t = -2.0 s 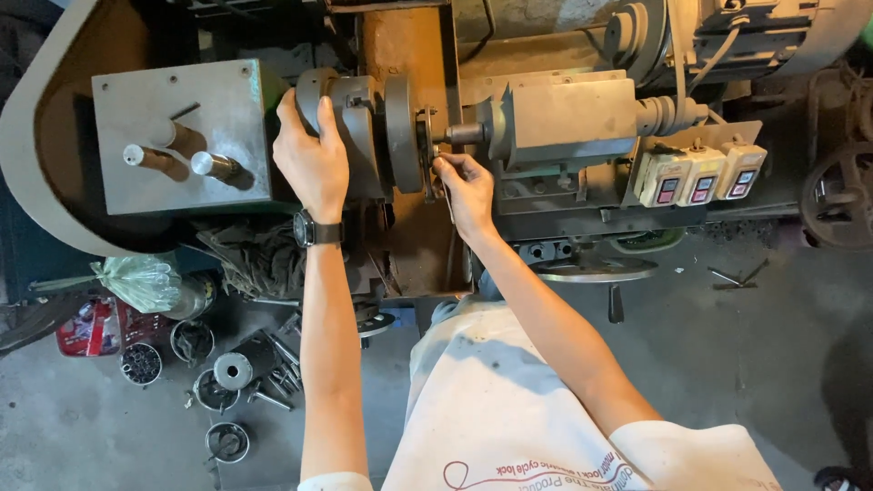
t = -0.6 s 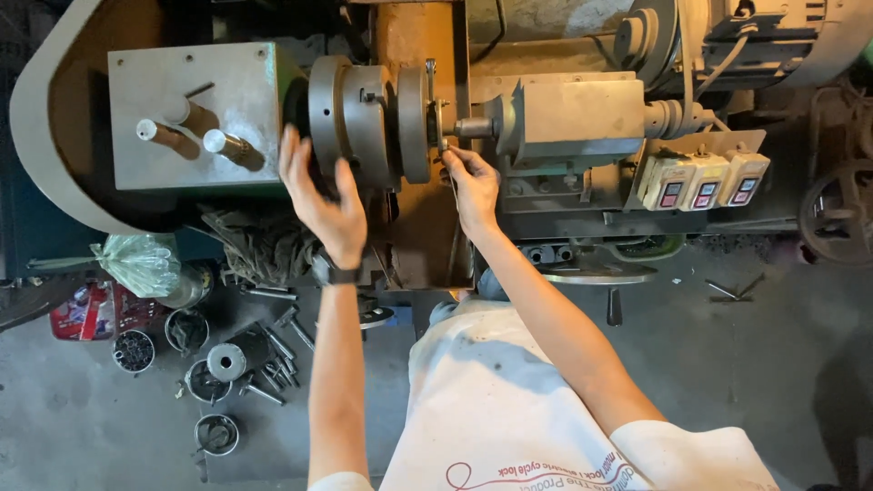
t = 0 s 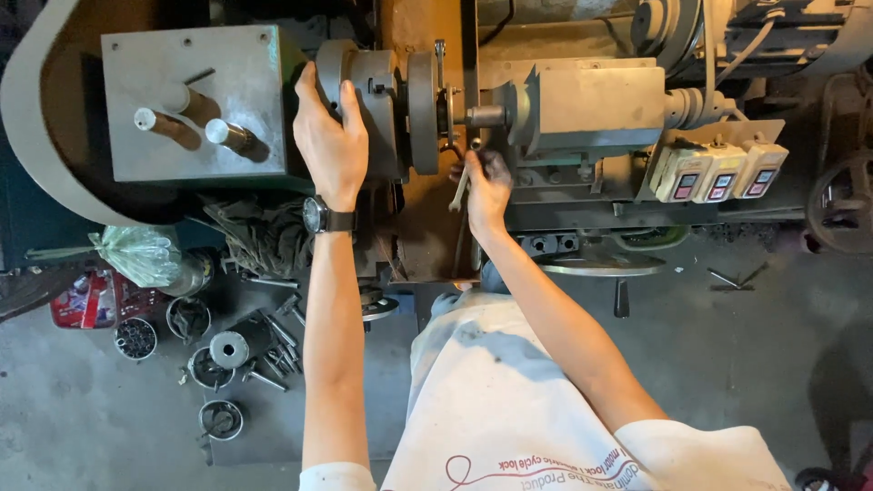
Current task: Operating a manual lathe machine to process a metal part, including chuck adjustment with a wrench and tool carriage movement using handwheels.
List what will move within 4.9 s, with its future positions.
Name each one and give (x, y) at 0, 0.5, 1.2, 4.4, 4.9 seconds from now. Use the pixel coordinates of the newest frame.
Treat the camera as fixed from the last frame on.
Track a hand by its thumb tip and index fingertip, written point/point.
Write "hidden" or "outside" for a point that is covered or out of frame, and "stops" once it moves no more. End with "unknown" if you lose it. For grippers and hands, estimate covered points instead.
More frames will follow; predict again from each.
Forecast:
small silver combination wrench: (464, 179) (455, 212) (451, 219) stops
round steel lathe chuck: (375, 113) (380, 106) (377, 113) (391, 150) (391, 150)
small chrome handwheel: (371, 308) (371, 308) (371, 308) (352, 309) (357, 310)
left hand: (342, 85)/(312, 65) (346, 45)/(321, 43) (339, 106)/(328, 90) (339, 301)/(327, 318) (338, 310)/(335, 313)
right hand: (466, 158)/(467, 151) (457, 254)/(449, 254) (471, 252)/(467, 248) unknown

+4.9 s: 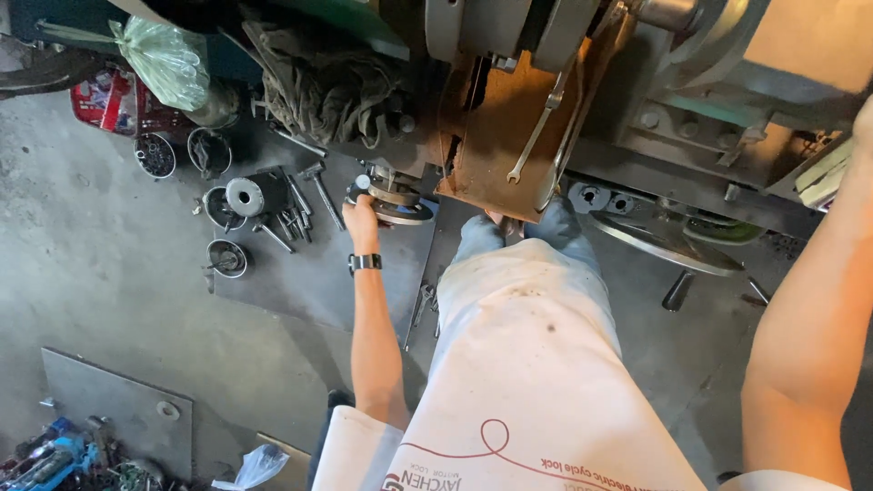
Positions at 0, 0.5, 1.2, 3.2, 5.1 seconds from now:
round steel lathe chuck: (499, 25) (499, 25) outside outside outside
small chrome handwheel: (391, 206) (396, 209) (445, 228) (391, 199) (395, 212)
left hand: (370, 198)/(366, 200) (359, 178)/(347, 173) outside (369, 190)/(355, 191) (361, 182)/(328, 178)

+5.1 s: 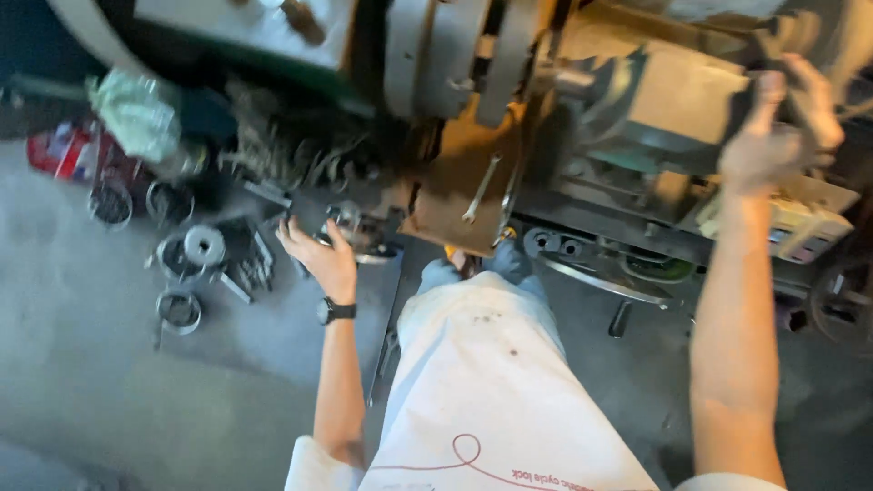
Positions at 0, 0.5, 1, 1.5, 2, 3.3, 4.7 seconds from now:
round steel lathe chuck: (454, 57) (454, 57) (454, 57) (443, 34) stops
small chrome handwheel: (362, 247) (350, 248) (357, 248) (426, 271) stops
dark metal rod: (794, 90) (791, 89) (788, 88) (806, 86) (804, 89) (806, 86) outside
left hand: (329, 221)/(297, 218) (335, 245)/(325, 245) (343, 231)/(319, 248) outside (413, 138)/(381, 117) outside outside

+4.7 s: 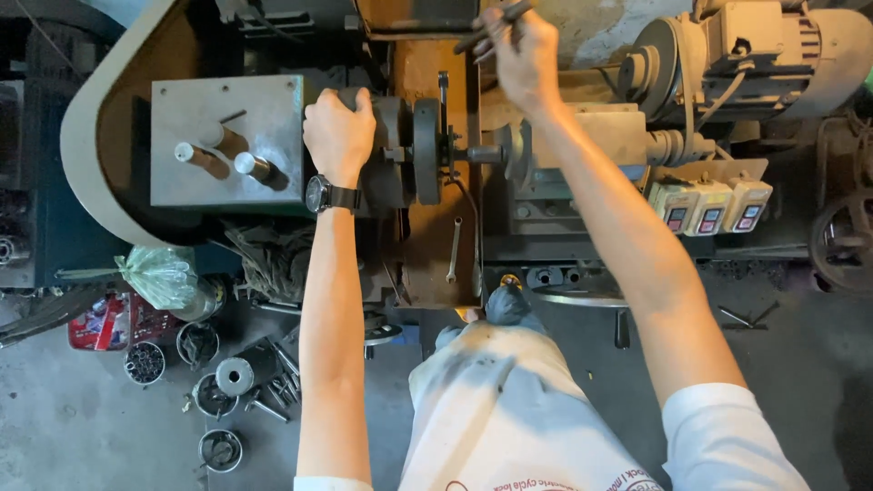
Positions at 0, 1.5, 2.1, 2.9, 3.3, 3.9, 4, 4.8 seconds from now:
dark metal rod: (491, 29) (617, 66) (556, 37) (607, 47) (627, 50) (632, 50) (629, 51) (587, 31)
left hand: (363, 91)/(341, 105) (381, 234)/(353, 224) (366, 88)/(354, 93) (363, 90)/(338, 97) (382, 231)/(354, 219) (365, 100)/(342, 97) (363, 132)/(336, 115) (364, 86)/(345, 99)
right hand: (492, 23)/(485, 23) (604, 65)/(609, 68) (539, 32)/(545, 39) unknown

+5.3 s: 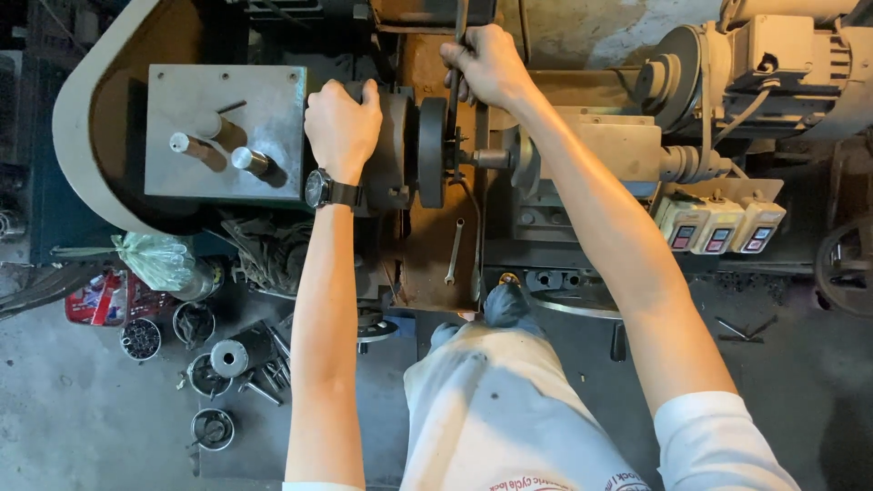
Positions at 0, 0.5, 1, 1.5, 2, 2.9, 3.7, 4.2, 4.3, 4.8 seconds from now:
dark metal rod: (457, 65) (554, 65) (642, 65) (650, 64) (650, 68) (652, 71) (657, 65) (534, 47) (504, 42) (518, 28)
left hand: (370, 83)/(347, 102) (363, 126)/(337, 115) (370, 241)/(344, 231) (365, 103)/(340, 95) (384, 233)/(356, 221) (369, 196)/(338, 182) (365, 126)/(340, 106) (368, 93)/(347, 103) stops

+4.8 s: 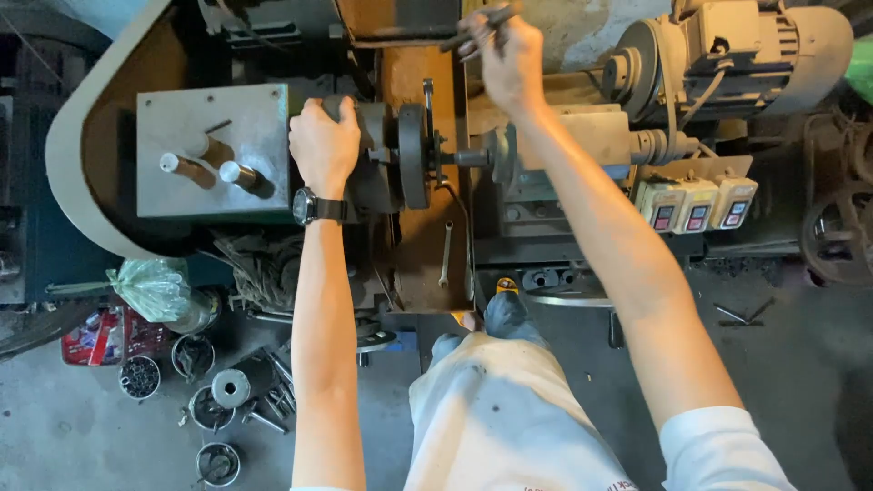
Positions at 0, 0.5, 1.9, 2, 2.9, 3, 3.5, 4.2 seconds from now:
dark metal rod: (479, 29) (605, 65) (612, 64) (613, 62) (431, 67) (430, 71) (554, 28) (603, 66)
left hand: (346, 98)/(325, 107) (369, 234)/(344, 222) (337, 153)/(321, 137) (346, 99)/(327, 85) (341, 136)/(319, 123) (341, 134)/(318, 123) (344, 125)/(320, 118) (357, 198)/(321, 189)
right hand: (473, 29)/(470, 22) (593, 60)/(592, 72) (602, 57)/(601, 68) (602, 56)/(602, 68) (420, 43)/(428, 62) (416, 51)/(425, 68) (538, 19)/(543, 8) (592, 61)/(592, 68)

